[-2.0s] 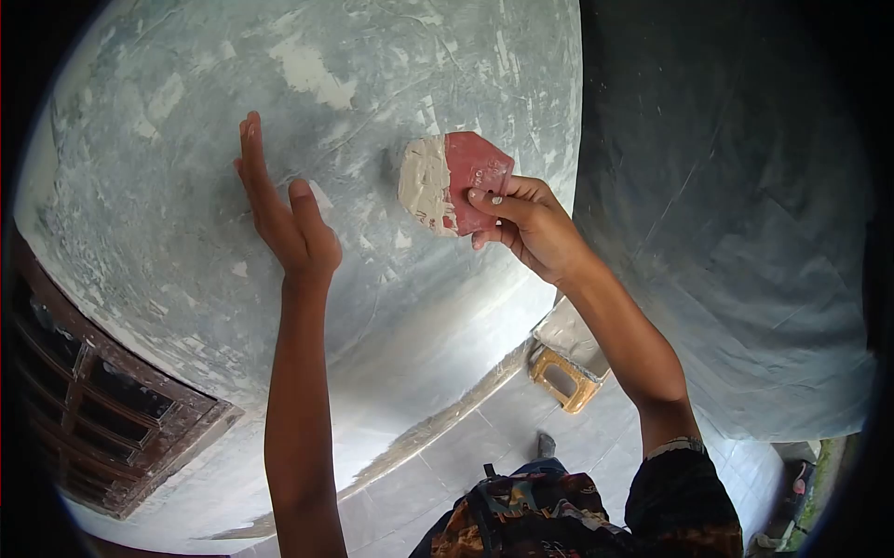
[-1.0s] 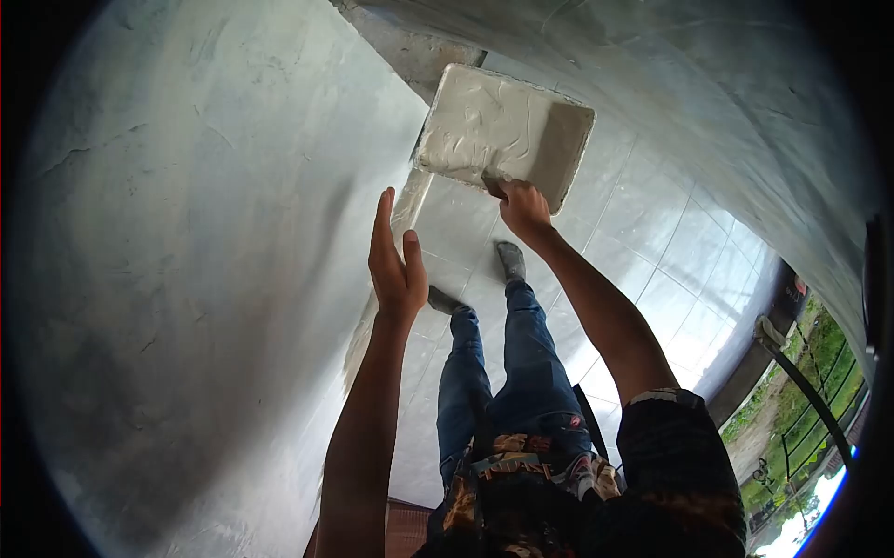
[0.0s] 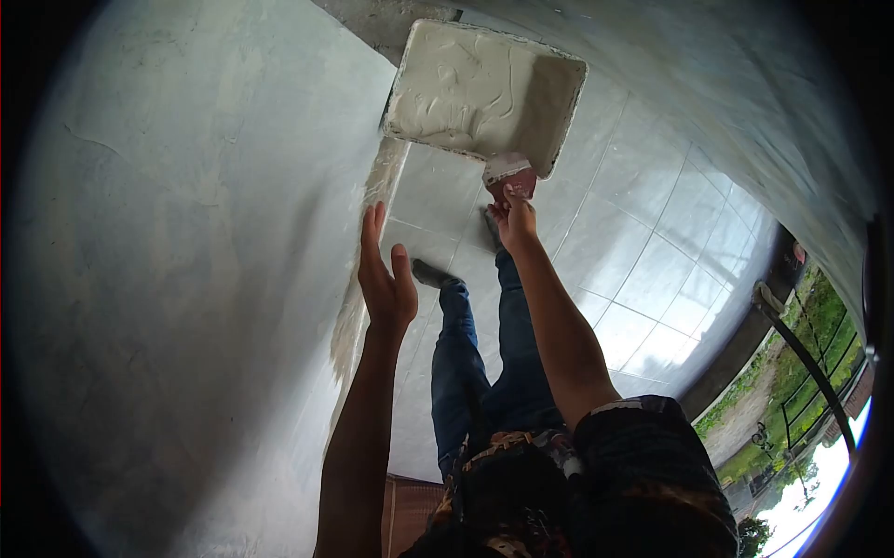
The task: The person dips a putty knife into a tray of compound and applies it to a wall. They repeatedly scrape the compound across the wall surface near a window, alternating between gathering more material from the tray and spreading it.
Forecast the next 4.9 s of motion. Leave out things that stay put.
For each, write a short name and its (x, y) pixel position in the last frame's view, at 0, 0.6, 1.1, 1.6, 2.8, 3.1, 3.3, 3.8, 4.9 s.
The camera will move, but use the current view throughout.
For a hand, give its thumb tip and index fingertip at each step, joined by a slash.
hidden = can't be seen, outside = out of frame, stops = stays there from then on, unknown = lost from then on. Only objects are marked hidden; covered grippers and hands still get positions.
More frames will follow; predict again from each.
red plastic putty scraper: (510, 177) (516, 165) (457, 141) (437, 115) (468, 177) (456, 264) (374, 443) outside hidden
left hand: (395, 245)/(369, 206) (410, 259)/(379, 222) unknown
right hand: (505, 185)/(506, 195) (531, 163)/(525, 162) (468, 144)/(467, 141) (450, 124)/(446, 110) (483, 172)/(465, 164) (491, 263)/(461, 241) (420, 458)/(372, 423) outside unknown

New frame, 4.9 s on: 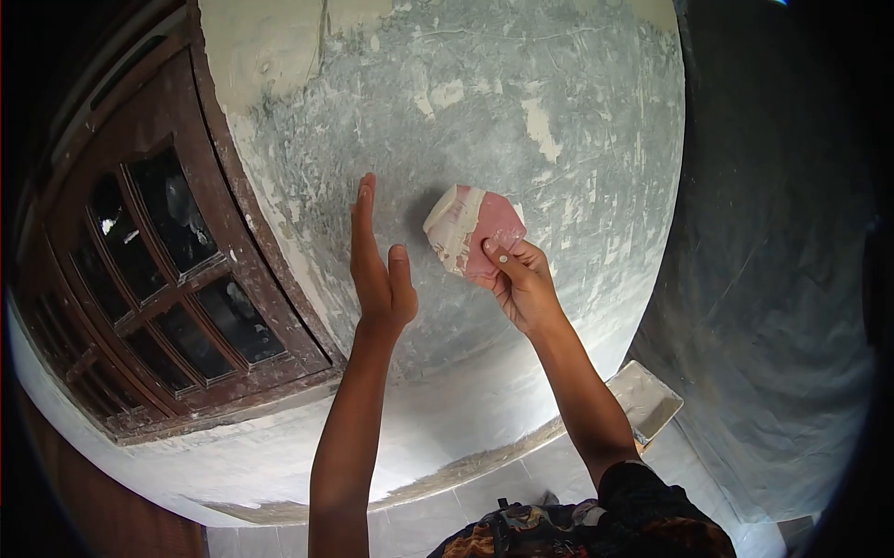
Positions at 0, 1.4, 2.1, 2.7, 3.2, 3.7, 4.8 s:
red plastic putty scraper: (474, 233) (328, 6) (366, 10) (361, 78) (349, 62) outside (385, 4)
left hand: (398, 241)/(364, 183) (281, 143)/(246, 102) unknown
right hand: (492, 241)/(477, 241) (348, 29)/(332, 4) (383, 28)/(375, 9) (377, 97)/(365, 80) (366, 78)/(354, 67) (408, 18)/outside (401, 28)/(392, 12)

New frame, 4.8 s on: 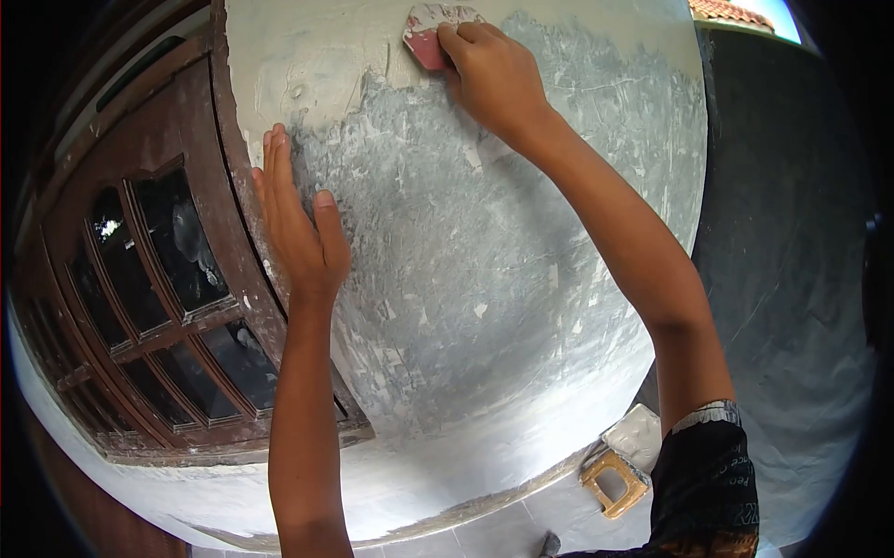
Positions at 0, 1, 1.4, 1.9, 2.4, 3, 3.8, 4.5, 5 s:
red plastic putty scraper: (440, 35) (433, 45) (442, 31) (439, 22) (427, 83) (410, 45) (387, 54) (444, 114) (458, 88)
right hand: (455, 66)/(447, 45) (453, 73)/(448, 61) (464, 61)/(454, 44) (455, 54)/(441, 23) (455, 114)/(437, 86) (433, 71)/(423, 50) (403, 79)/(397, 66) (464, 144)/(444, 110) (475, 116)/(456, 86)

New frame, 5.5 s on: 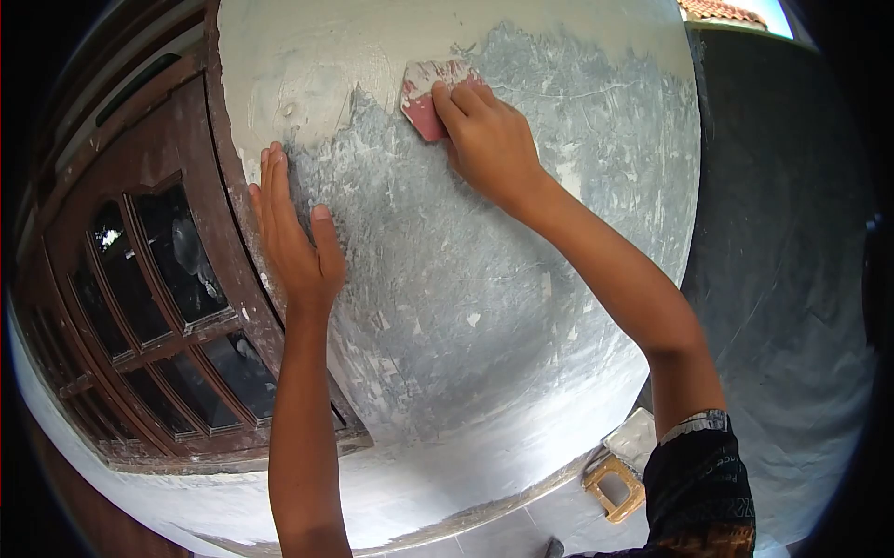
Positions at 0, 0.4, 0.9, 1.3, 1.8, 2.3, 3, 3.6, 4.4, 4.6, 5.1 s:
red plastic putty scraper: (439, 98) (458, 9) (424, 156) (455, 56) (452, 60) (438, 111) (441, 47) (423, 106) (428, 42) (415, 162) (393, 163)
right hand: (453, 123)/(441, 92) (466, 30)/(467, 15) (443, 180)/(425, 149) (464, 86)/(456, 59) (463, 87)/(459, 72) (447, 138)/(438, 113) (457, 78)/(450, 50) (447, 136)/(428, 100) (442, 66)/(438, 44) (424, 191)/(411, 154) (403, 191)/(390, 156)

